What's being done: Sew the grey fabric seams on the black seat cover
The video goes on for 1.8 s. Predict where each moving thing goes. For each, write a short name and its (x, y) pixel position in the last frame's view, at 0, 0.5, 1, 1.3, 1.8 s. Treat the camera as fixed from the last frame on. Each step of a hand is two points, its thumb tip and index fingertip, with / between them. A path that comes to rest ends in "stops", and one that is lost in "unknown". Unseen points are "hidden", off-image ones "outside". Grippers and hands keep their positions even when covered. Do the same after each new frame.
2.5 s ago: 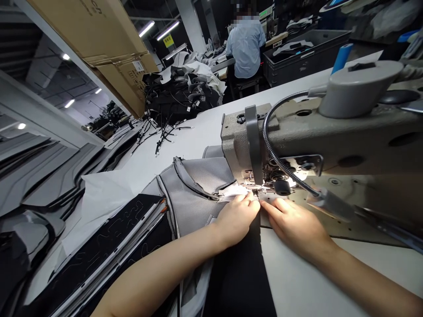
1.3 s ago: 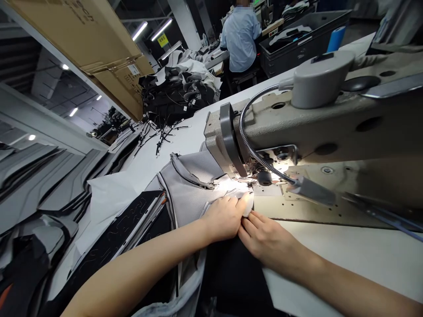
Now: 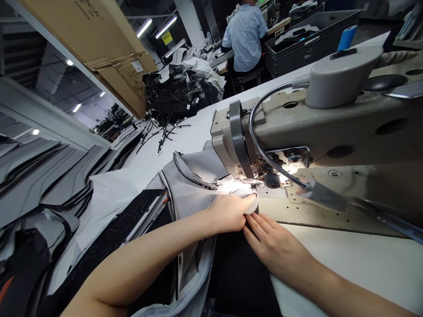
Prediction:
left hand: (240, 215)/(253, 199) (241, 207)/(249, 198) (240, 208)/(242, 205) (240, 208)/(245, 202) (241, 221)/(252, 193)
right hand: (257, 239)/(243, 224) (257, 242)/(241, 224) (263, 258)/(241, 239) (265, 263)/(239, 242) (276, 276)/(236, 250)

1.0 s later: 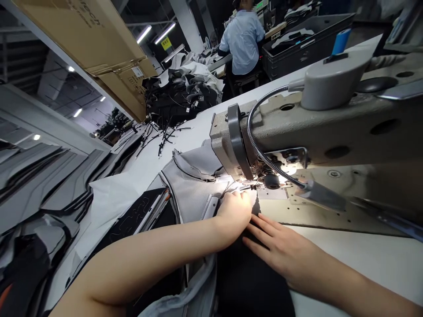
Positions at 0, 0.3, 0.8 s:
left hand: (241, 210)/(243, 206) (241, 209)/(246, 203) (242, 223)/(252, 195)
right hand: (266, 261)/(243, 241) (268, 265)/(241, 244) (279, 278)/(238, 252)

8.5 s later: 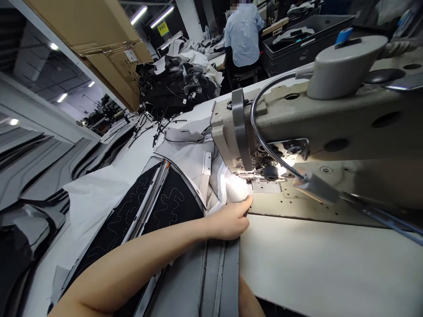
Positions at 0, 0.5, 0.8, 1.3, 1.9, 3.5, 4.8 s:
black and grey seat cover: (169, 231) (170, 227) (169, 229) (172, 227) (171, 233) (169, 219) (172, 206)
left hand: (244, 220)/(252, 195) (244, 214)/(250, 188) (242, 232)/(246, 196) (248, 226)/(248, 192) (208, 288)/(223, 257) (250, 262)/(253, 222) (227, 240)/(240, 222)

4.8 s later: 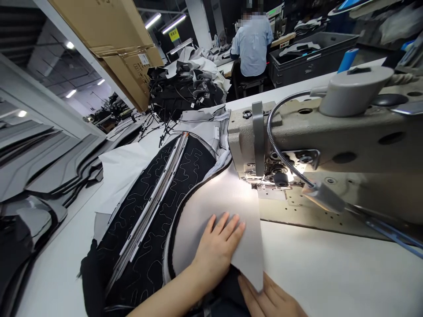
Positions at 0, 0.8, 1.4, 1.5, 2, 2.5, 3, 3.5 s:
black and grey seat cover: (178, 206) (182, 192) (184, 179) (184, 177) (184, 166) (184, 162) (183, 163) (178, 170)
left hand: (231, 243)/(244, 226) (242, 238)/(252, 233) (240, 209)/(250, 206) (240, 206)/(249, 202) (240, 193)/(247, 193) (241, 182)/(247, 183) (233, 176)/(237, 170) (211, 171)/(192, 156)
right hand: (262, 296)/(241, 283) (258, 273)/(246, 269) (254, 251)/(247, 237) (256, 247)/(248, 233) (253, 221)/(251, 207) (256, 213)/(251, 203) (257, 215)/(252, 206) (258, 220)/(253, 211)

